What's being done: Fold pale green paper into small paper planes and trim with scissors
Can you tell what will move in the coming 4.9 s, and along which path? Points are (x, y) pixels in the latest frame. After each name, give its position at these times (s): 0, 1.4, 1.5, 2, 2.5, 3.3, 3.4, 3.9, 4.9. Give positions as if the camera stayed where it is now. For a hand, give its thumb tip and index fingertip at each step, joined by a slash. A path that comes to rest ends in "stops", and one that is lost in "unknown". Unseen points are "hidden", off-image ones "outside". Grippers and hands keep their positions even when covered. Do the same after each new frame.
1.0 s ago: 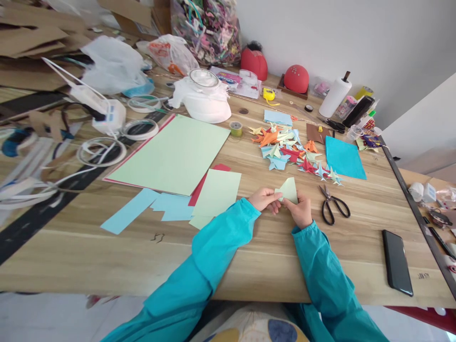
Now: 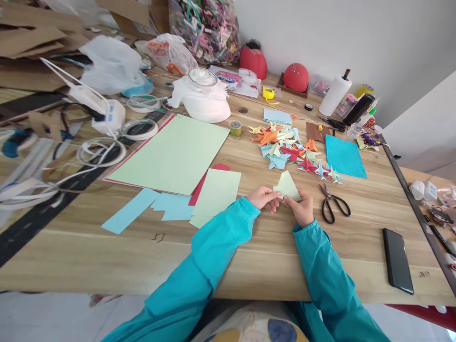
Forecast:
left hand: (284, 192)/(280, 201) (284, 208)/(283, 207) (284, 206)/(282, 207) (284, 201)/(278, 207) (285, 201)/(280, 203) (285, 196)/(281, 204) (284, 193)/(281, 203) (285, 201)/(280, 204) (287, 201)/(280, 205)
right hand: (284, 197)/(287, 193) (286, 198)/(288, 197) (287, 197)/(287, 197) (290, 192)/(285, 194) (289, 192)/(286, 200) (286, 194)/(287, 200) (288, 193)/(289, 200) (286, 194)/(288, 202) (286, 194)/(285, 204)

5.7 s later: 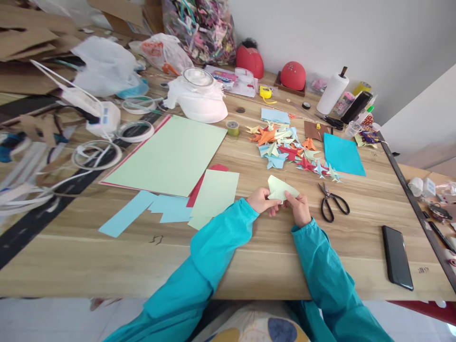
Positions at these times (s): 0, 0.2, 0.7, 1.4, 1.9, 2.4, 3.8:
right hand: (285, 194)/(284, 203) (282, 196)/(283, 199) (279, 200)/(281, 203) (285, 197)/(286, 204) (281, 196)/(279, 212) (284, 195)/(288, 212) (284, 194)/(287, 212)

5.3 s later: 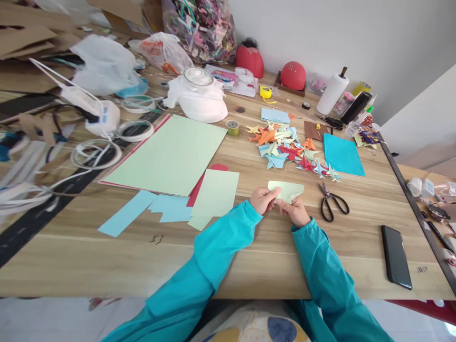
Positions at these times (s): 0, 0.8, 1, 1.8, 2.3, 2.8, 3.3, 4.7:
left hand: (280, 188)/(273, 206) (285, 194)/(282, 201) (289, 202)/(281, 208) (291, 210)/(284, 207) (291, 210)/(285, 206) (290, 206)/(285, 206) (288, 207)/(280, 212) (286, 200)/(281, 204)
right hand: (276, 202)/(281, 213) (282, 196)/(278, 202) (285, 194)/(281, 201) (282, 199)/(282, 201) (284, 197)/(284, 197) (284, 197)/(283, 199) (283, 198)/(279, 204) (284, 199)/(283, 203)

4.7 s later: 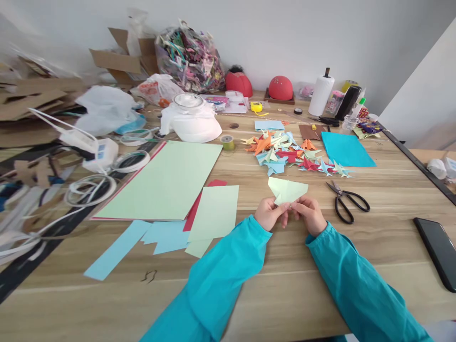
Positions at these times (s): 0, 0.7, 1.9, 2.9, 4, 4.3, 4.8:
folded pale green paper: (287, 190) (287, 191) (286, 192) (286, 197) (287, 198) (292, 198) (291, 198)
left hand: (293, 203)/(290, 209) (295, 203)/(287, 211) (294, 206)/(288, 213) (290, 214)/(283, 221) (290, 216)/(282, 224) (292, 205)/(290, 213) (283, 194)/(285, 209)
right hand: (291, 203)/(291, 209) (288, 203)/(295, 217) (290, 206)/(294, 214) (290, 214)/(292, 222) (286, 209)/(288, 220) (291, 205)/(295, 213) (291, 199)/(290, 208)

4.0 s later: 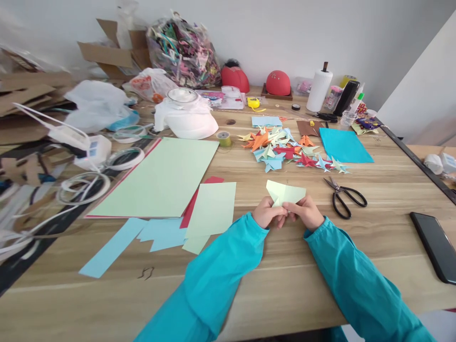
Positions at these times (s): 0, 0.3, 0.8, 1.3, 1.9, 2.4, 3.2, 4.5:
folded pale green paper: (284, 194) (290, 194) (289, 194) (292, 188) (287, 210) (285, 207) (287, 209) (289, 206)
left hand: (288, 212)/(280, 220) (290, 201)/(288, 209) (280, 189)/(282, 205) (284, 201)/(289, 196) (287, 198)/(286, 200) (286, 196)/(286, 192) (288, 200)/(284, 198) (289, 201)/(287, 191)
right hand: (283, 205)/(286, 216) (289, 201)/(292, 209) (288, 195)/(287, 204) (295, 189)/(290, 205) (291, 193)/(291, 190) (286, 198)/(289, 201) (287, 196)/(290, 203) (291, 191)/(290, 199)

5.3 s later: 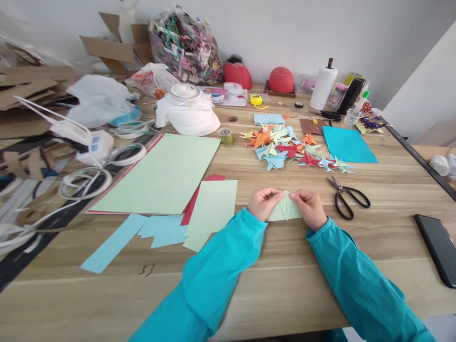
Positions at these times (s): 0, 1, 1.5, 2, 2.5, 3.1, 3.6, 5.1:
folded pale green paper: (286, 207) (286, 198) (286, 201) (284, 199) (286, 194) (286, 196) (286, 200) (286, 204)
left hand: (287, 194)/(283, 196) (287, 194)/(280, 194) (287, 197)/(281, 196) (281, 188)/(281, 191) (285, 193)/(284, 184) (284, 196)/(286, 186) (287, 197)/(286, 192) (284, 189)/(283, 188)
right hand: (290, 194)/(296, 206) (285, 199)/(291, 205) (280, 211)/(284, 205) (279, 212)/(283, 203) (285, 199)/(288, 189) (291, 196)/(290, 191) (287, 199)/(288, 195) (290, 193)/(289, 193)

